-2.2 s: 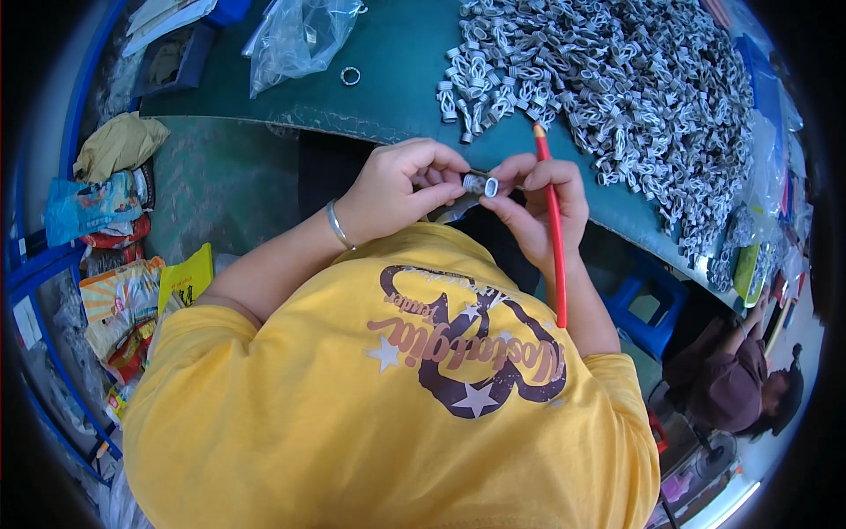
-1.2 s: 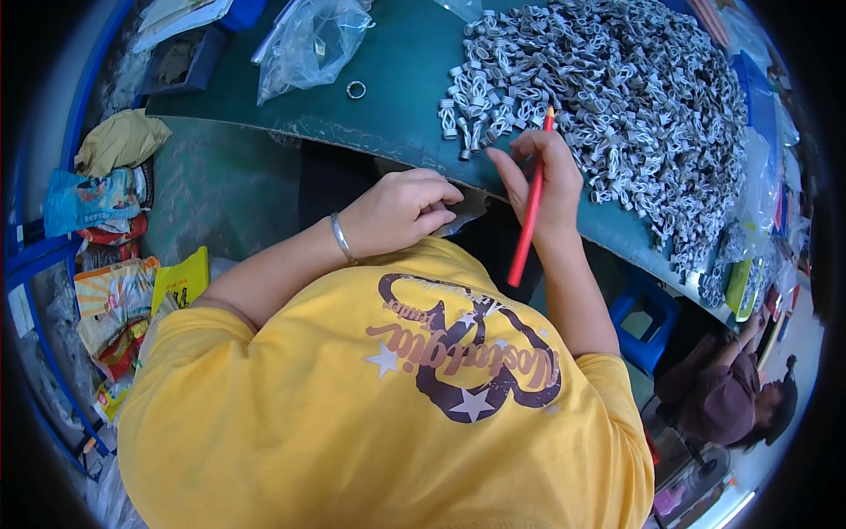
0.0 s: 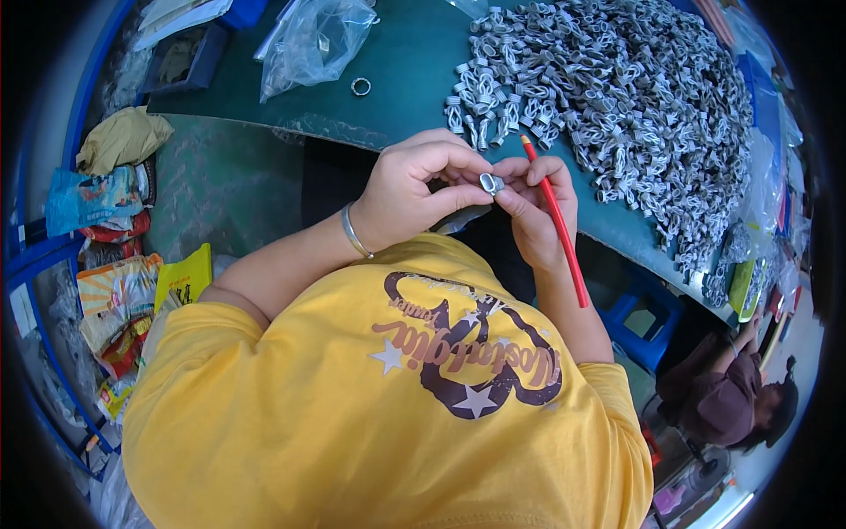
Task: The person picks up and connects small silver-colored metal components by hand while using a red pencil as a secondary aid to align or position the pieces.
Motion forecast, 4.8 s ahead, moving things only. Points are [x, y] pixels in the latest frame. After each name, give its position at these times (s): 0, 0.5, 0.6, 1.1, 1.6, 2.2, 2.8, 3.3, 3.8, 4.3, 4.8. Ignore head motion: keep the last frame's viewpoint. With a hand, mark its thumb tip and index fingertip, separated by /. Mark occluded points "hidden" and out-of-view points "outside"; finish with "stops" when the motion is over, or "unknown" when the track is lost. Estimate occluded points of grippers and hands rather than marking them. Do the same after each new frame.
red pencil: [559, 221] [557, 233] [547, 235] [528, 190] [565, 217] [555, 224] [533, 231] [516, 194] [571, 215] [568, 226] [503, 188]
small silver looped link: [490, 184] [481, 188] [470, 195] hidden hidden hidden hidden hidden hidden hidden hidden
small silver looped link: [504, 128] [504, 128] [504, 128] [508, 129] [500, 170] [492, 186] [461, 196] hidden hidden hidden hidden
small silver looped link: [484, 132] [484, 132] [484, 132] [484, 132] [484, 132] [484, 132] [484, 132] [491, 132] [487, 174] [481, 184] hidden
left hand: [473, 189]/[482, 163] [459, 195]/[466, 177] [448, 204]/[455, 188] [453, 206]/[462, 188] [481, 171]/[486, 162] [471, 200]/[477, 170] [437, 203]/[445, 194] [451, 191]/[456, 180] [464, 184]/[472, 159] [459, 192]/[464, 170] [436, 214]/[445, 183]
right hand: [501, 192]/[532, 175] [493, 205]/[539, 188] [489, 207]/[520, 197] [503, 149]/[521, 144] [521, 181]/[545, 169] [503, 197]/[536, 181] [482, 197]/[504, 191] [492, 154]/[505, 149] [514, 175]/[536, 170] [504, 198]/[547, 178] [469, 156]/[493, 145]

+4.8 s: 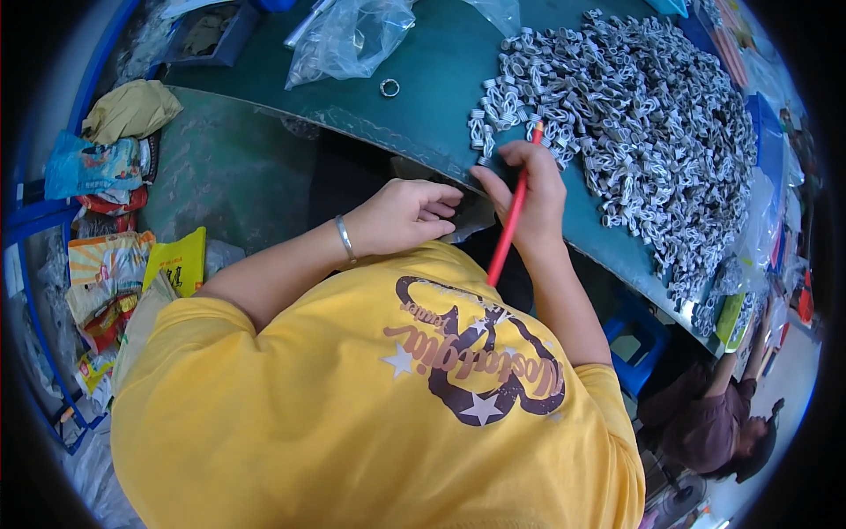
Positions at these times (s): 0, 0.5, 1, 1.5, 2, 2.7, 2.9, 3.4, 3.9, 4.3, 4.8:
red pencil: [517, 204] [556, 235] [565, 238] [533, 239] [568, 232] [562, 238] [550, 247] [524, 168] [542, 186] [578, 221] [589, 249]
small silver looped link: [486, 147] [489, 180] [503, 188] [469, 200] hidden hidden hidden hidden hidden hidden hidden
small silver looped link: [476, 130] [476, 130] [476, 130] [476, 130] [482, 145] [503, 188] [476, 211] hidden hidden hidden hidden
small silver looped link: hidden hidden hidden hidden hidden hidden hidden hidden [510, 150] [519, 159] [530, 190]
left hand: [448, 222]/[458, 192] [474, 187]/[480, 167] [477, 200]/[482, 176] [447, 184]/[451, 169] [471, 146]/[478, 136] [479, 195]/[492, 173] [454, 212]/[465, 196] [488, 116]/[498, 94] [484, 154]/[493, 134] [496, 161]/[505, 142] [499, 192]/[511, 171]
right hand: [487, 169]/[512, 162] [518, 189]/[540, 187] [514, 202]/[551, 189] [481, 210]/[507, 202] [532, 181]/[546, 184] [515, 202]/[550, 195] [502, 217]/[529, 212] [511, 131]/[534, 129] [530, 145]/[543, 147] [547, 169]/[567, 174] [535, 209]/[583, 200]

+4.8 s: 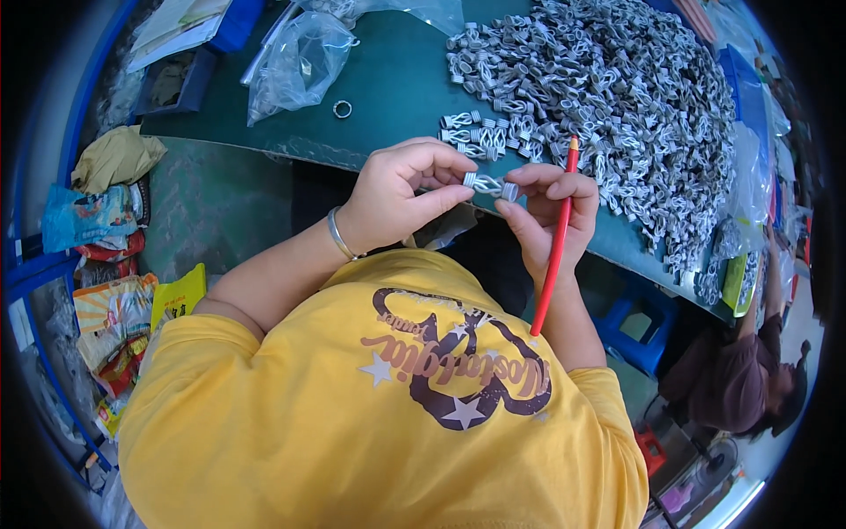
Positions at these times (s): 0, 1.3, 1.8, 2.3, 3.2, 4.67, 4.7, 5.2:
red pencil: [560, 237] [545, 227] [538, 237] [512, 238] [517, 213] [684, 8] [684, 8] outside
small silver looped link: [476, 151] [473, 184] [473, 196] hidden hidden hidden hidden hidden
left hand: [461, 194]/[469, 171] [452, 193]/[454, 177] [452, 203]/[456, 185] [417, 224]/[423, 210] [439, 150]/[442, 146] [426, 192]/[434, 178] stops
right hand: [498, 205]/[546, 188] [503, 184]/[519, 180] [488, 207]/[521, 194] [469, 203]/[486, 203] [505, 173]/[513, 176] outside/[694, 4] outside/[693, 5] outside/[694, 5]

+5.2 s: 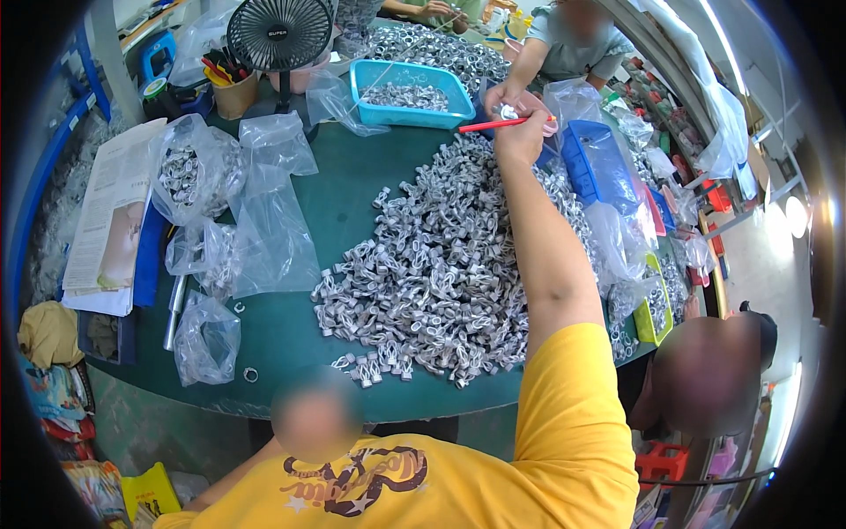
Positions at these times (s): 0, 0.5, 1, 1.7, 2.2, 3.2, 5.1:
red pencil: [505, 123] [497, 172] [449, 307] [442, 323] [450, 332] [441, 333] [495, 317]
chunky silver metal casting: [509, 112] [491, 140] [428, 275] [421, 291] [420, 294] [418, 299] [459, 286]
right hand: [493, 117]/[524, 116] [479, 151]/[519, 140] [413, 283]/[463, 265] [405, 302]/[453, 286] [408, 311]/[457, 289] [404, 312]/[447, 296] [478, 293]/[475, 257]

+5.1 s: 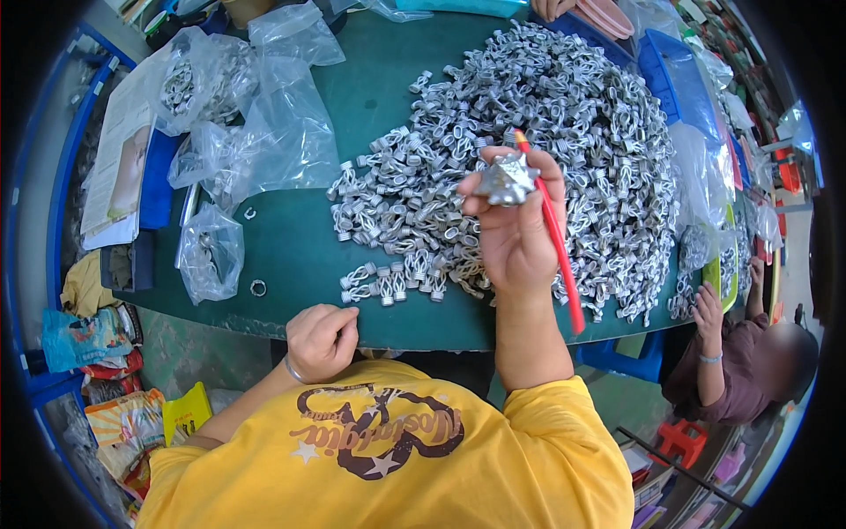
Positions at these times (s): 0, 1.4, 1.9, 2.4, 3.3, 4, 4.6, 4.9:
red pencil: [555, 233] [506, 238] [618, 161] [645, 58] [634, 42] [670, 54] [393, 326] [394, 327]
chunky silver metal casting: [506, 180] [474, 174] [568, 99] [637, 45] [634, 31] hidden hidden hidden
left hand: [347, 317]/[352, 314] [346, 308]/[346, 296] [355, 310]/[358, 297] [360, 315]/[359, 302] [356, 315]/[363, 301] [360, 313]/[361, 297] [361, 292]/[361, 283] [360, 292]/[363, 285]
right hand: [533, 195]/[533, 147] [456, 182]/[511, 162] [600, 90]/[591, 96] [628, 36]/[660, 46] [639, 34]/[657, 46] [657, 13]/[646, 18] [380, 308]/[360, 290] [385, 306]/[367, 288]

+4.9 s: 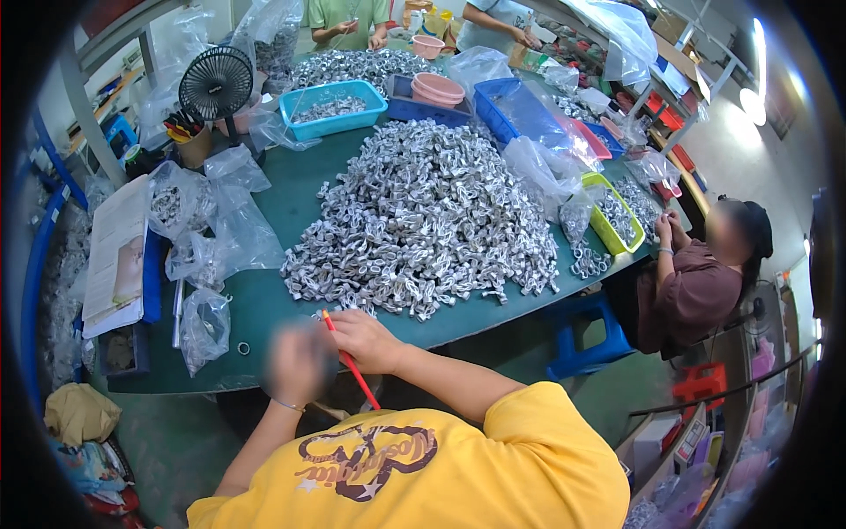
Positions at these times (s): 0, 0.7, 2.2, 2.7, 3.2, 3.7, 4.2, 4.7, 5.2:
red pencil: [350, 361] [351, 361] [424, 345] [408, 363] [408, 365] [403, 372] [409, 371] [391, 359] [400, 359]
small silver looped link: hidden [322, 341] [361, 344] [356, 360] [352, 360] [349, 367] [344, 381] hidden hidden
small silver looped link: hidden hidden hidden [333, 343] [333, 343] [333, 343] [333, 343] [339, 356] [342, 362]
left hand: [317, 337]/[318, 334] [313, 343]/[313, 336] [349, 355]/[348, 339] [348, 368]/[347, 353] [341, 373]/[340, 357] [336, 375]/[332, 366] [336, 394]/[330, 390] [325, 362]/[327, 353] [337, 375]/[326, 355]
right hand: [340, 349]/[321, 334] [340, 348]/[331, 339] [379, 334]/[389, 328] [367, 363]/[380, 345] [361, 367]/[381, 338] [357, 376]/[374, 350] [369, 367]/[381, 353] [354, 355]/[367, 343] [359, 355]/[369, 345]

